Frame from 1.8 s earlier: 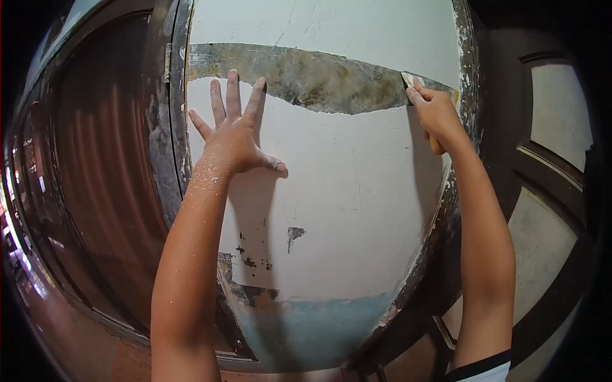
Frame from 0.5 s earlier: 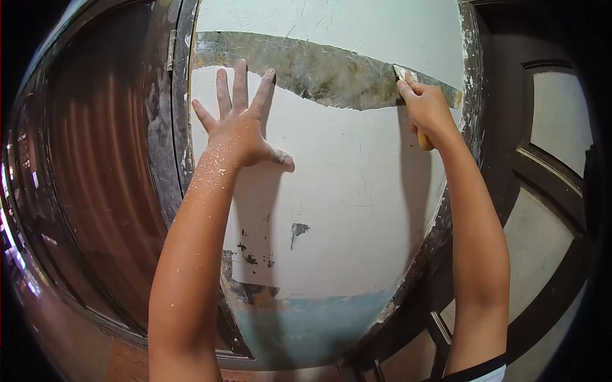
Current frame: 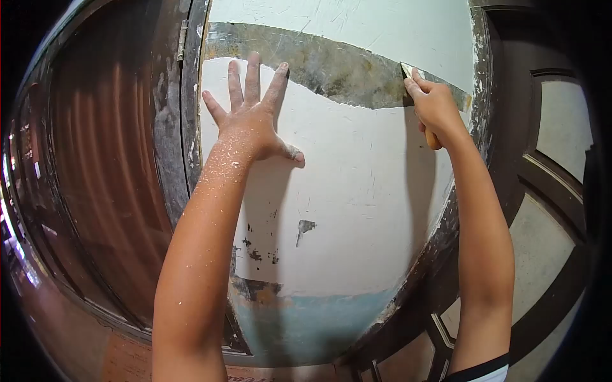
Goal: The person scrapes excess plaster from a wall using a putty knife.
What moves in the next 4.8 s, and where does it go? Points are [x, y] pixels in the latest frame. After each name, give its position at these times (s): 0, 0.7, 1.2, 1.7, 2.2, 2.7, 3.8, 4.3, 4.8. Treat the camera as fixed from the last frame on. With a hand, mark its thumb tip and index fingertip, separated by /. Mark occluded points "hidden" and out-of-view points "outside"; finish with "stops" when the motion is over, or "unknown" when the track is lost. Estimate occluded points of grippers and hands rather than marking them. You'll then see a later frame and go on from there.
putty knife with yellow-orange handle: [421, 105] [412, 102] [406, 100] [400, 98] [396, 97] [388, 96] [364, 88] [354, 86] [345, 82]
right hand: [406, 82]/[410, 76] [398, 76]/[399, 76] [393, 78]/[394, 95] [385, 74]/[385, 73] [381, 73]/[381, 72] [375, 70]/[374, 81] [349, 63]/[346, 78] [341, 63]/[339, 78] [332, 58]/[330, 70]

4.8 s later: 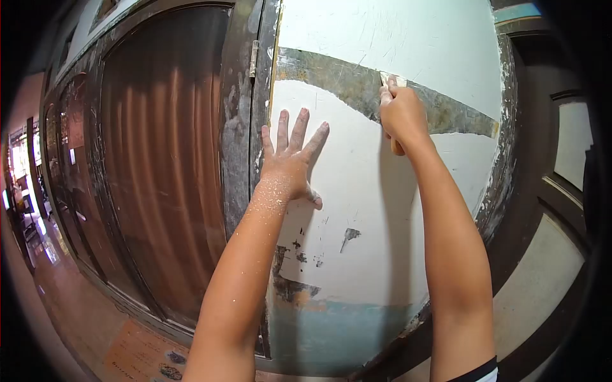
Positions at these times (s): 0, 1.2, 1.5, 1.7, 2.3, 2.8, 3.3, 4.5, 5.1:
putty knife with yellow-orange handle: [394, 112] [354, 125] [331, 136] [335, 141] [304, 94] [324, 93] [326, 94] [339, 94] [345, 98]
right hand: [384, 90]/[382, 100] [345, 107]/[357, 87] [329, 102]/[313, 115] [324, 108]/[313, 119] [401, 71]/[406, 46] [407, 79]/[411, 55] [408, 79]/[411, 56] stops

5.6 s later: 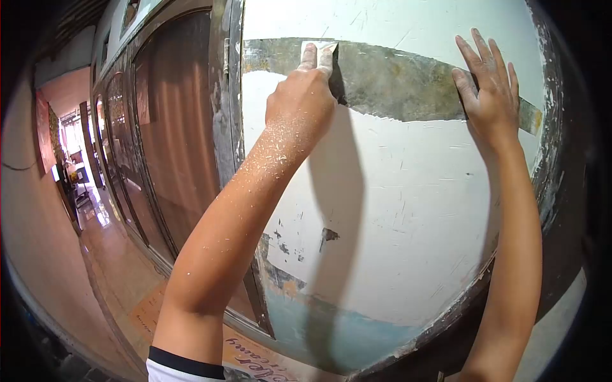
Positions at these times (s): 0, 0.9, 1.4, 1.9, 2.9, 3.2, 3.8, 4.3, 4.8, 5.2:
putty knife with yellow-orange handle: [314, 81] [326, 81] [338, 84] [339, 83] [354, 85] [360, 85] [368, 89] [378, 91] [385, 92] [390, 95]
left hand: [310, 92]/[321, 58] [322, 88]/[331, 52] [337, 89]/[347, 53] [337, 92]/[348, 56] [350, 94]/[359, 64] [360, 93]/[367, 70] [365, 102]/[372, 74] [376, 103]/[380, 79] [390, 104]/[392, 79] [393, 105]/[395, 77]
right hand: [460, 70]/[457, 38] [467, 88]/[470, 55] unknown

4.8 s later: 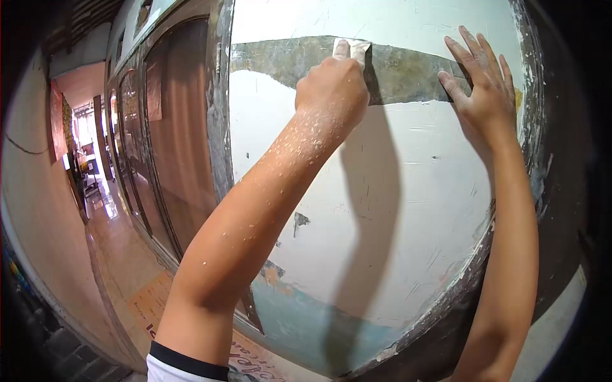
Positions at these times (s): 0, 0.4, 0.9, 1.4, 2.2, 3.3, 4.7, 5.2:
putty knife with yellow-orange handle: [344, 81] [349, 84] [355, 84] [362, 83] [378, 87] [395, 83] [441, 109] [436, 106]
left hand: [345, 90]/[353, 69] [349, 92]/[357, 67] [354, 94]/[362, 73] [360, 96]/[365, 78] [379, 91]/[381, 60] [401, 85]/[396, 56] [340, 109]/[321, 43] [314, 139]/[321, 44]

